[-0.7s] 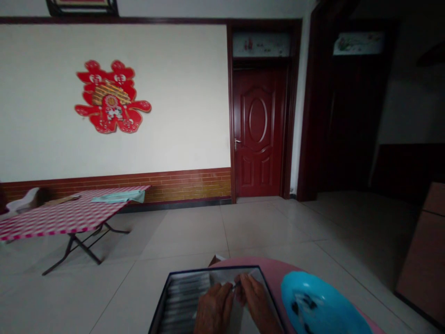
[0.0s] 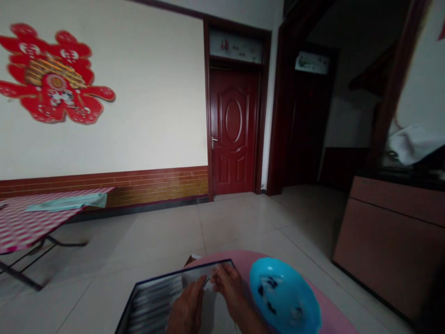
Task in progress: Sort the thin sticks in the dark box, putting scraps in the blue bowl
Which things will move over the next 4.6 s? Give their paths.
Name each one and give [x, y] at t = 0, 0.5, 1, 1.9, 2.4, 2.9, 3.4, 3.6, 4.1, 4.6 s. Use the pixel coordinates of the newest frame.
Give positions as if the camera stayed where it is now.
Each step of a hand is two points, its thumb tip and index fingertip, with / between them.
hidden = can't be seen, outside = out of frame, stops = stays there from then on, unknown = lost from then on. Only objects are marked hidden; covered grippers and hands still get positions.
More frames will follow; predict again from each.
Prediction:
left hand: [201, 292]/[207, 278] [198, 293]/[206, 277] [200, 294]/[205, 280] [199, 294]/[205, 280] [195, 288]/[199, 275] [198, 290]/[204, 278] stops
right hand: [217, 266]/[213, 272] [209, 277]/[204, 284] [269, 273]/[261, 272] [244, 268]/[239, 265] [207, 271]/[207, 263] [208, 274]/[206, 271] [207, 276]/[207, 272] [209, 275]/[208, 272] [265, 278]/[262, 276] [274, 284]/[268, 283]

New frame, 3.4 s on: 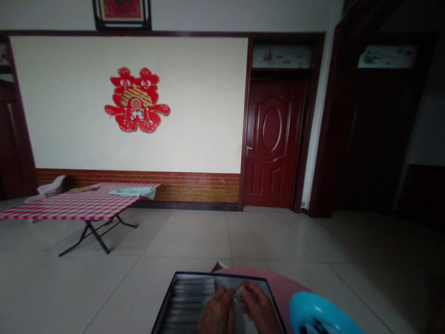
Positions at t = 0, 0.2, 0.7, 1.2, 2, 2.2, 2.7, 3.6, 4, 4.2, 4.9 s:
left hand: [230, 302]/[238, 291] [229, 302]/[238, 290] [230, 301]/[239, 290] [231, 304]/[240, 293] [231, 298]/[235, 290] [231, 300]/[238, 290] [229, 301]/[237, 297] [230, 299]/[234, 299] [232, 303]/[235, 302] [230, 301]/[233, 302] [231, 304]/[233, 306]
right hand: [242, 288]/[240, 285] [244, 288]/[241, 285] [310, 318]/[305, 314] [322, 331]/[313, 325] [244, 283]/[241, 279] [241, 290]/[239, 287] [240, 294]/[236, 287] [237, 291]/[235, 298] [238, 292]/[237, 307] stops

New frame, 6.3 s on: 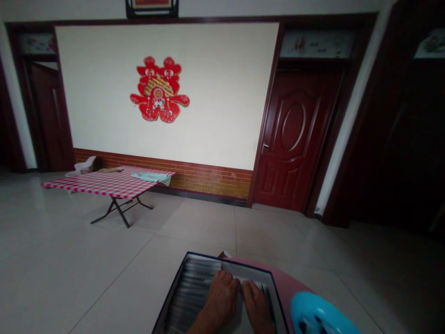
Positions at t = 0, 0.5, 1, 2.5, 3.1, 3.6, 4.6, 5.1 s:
clear pen barrel: [240, 282] [240, 282] [234, 266] [224, 272] [224, 273] [225, 276] hidden hidden
left hand: [235, 289]/[237, 290] [237, 291]/[238, 292] [231, 275]/[234, 273] [232, 286]/[241, 277] [235, 287]/[245, 276] stops
right hand: [244, 282]/[240, 293] [243, 278]/[240, 298] [250, 277]/[242, 287] [321, 321]/[331, 333] [275, 274]/[270, 277] [255, 280]/[251, 279] [312, 324]/[306, 323] [296, 296]/[291, 290]

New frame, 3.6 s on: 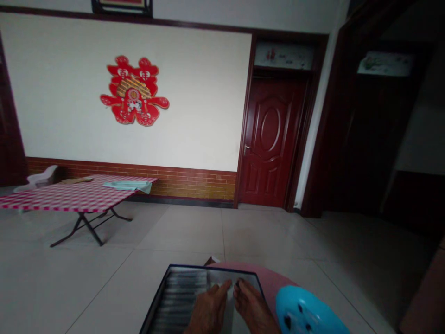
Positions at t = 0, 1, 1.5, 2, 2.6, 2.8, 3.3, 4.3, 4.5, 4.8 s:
clear pen barrel: [211, 286] hidden hidden hidden [225, 288] [224, 288] [226, 292] hidden hidden hidden
small clear pen cap: hidden hidden hidden [238, 280] [233, 285] [231, 286] [231, 290] hidden hidden hidden
right hand: [241, 284]/[237, 283] [296, 318]/[292, 318] [280, 293]/[276, 287] [241, 280]/[239, 279] [233, 285]/[232, 283] [233, 284]/[230, 280] [233, 289]/[231, 286] [235, 288]/[231, 285] [227, 313]/[221, 316] outside

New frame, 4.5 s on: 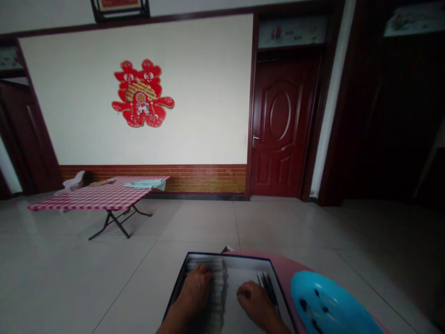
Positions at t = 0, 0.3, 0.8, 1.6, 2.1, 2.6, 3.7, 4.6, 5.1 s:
thin black pen refill: [259, 280] [259, 280] [259, 280] hidden hidden [251, 278] [249, 264] [244, 267] hidden
left hand: [207, 280]/[211, 285] [208, 283]/[213, 281] [224, 275]/[231, 273] [240, 272]/[244, 268] [234, 274]/[241, 260] [237, 272]/[242, 263] [240, 274]/[245, 268] [241, 277]/[246, 266] [241, 277]/[250, 265]
right hand: [243, 293]/[238, 296] [251, 328]/[239, 331] [253, 324]/[245, 323] [249, 292]/[243, 291] [261, 279]/[256, 281] [259, 284]/[256, 286] [260, 259]/[255, 262] unknown

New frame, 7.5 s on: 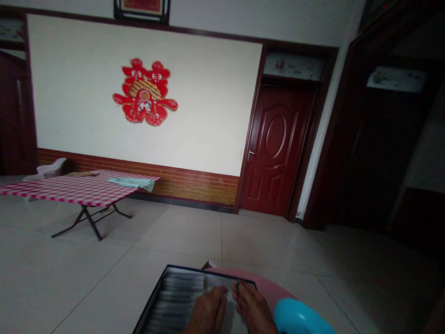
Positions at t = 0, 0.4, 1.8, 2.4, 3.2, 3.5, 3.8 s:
left hand: [224, 299]/[230, 294] [222, 303]/[228, 295] [225, 307]/[226, 310] [224, 307]/[225, 308] [223, 310]/[226, 311] [223, 309]/[225, 311] [224, 307]/[227, 309]
right hand: [240, 283]/[235, 284] [233, 292]/[233, 291] [225, 302]/[227, 308] [226, 304]/[229, 305] [229, 297]/[227, 313] stops

